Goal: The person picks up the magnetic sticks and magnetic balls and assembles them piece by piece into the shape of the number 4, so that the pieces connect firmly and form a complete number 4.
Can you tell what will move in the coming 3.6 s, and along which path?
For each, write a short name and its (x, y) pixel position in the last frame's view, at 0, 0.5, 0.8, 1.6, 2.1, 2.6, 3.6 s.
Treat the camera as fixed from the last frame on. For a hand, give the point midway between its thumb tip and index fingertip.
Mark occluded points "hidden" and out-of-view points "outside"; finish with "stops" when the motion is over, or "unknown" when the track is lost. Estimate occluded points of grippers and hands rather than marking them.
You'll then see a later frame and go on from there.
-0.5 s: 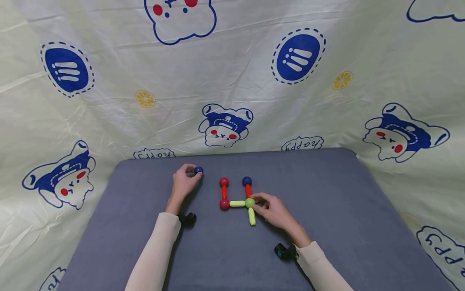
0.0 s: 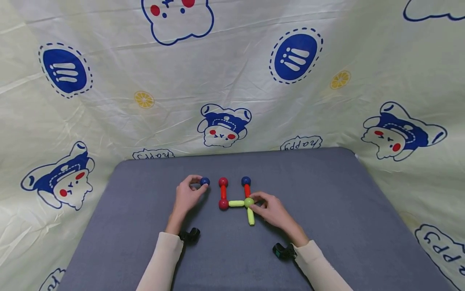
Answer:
blue magnetic ball: (205, 182) (218, 193) (229, 203) (247, 225) (251, 229) stops
left hand: (213, 181) (226, 193) (237, 203) (255, 224) (259, 227) (261, 227) (244, 214)

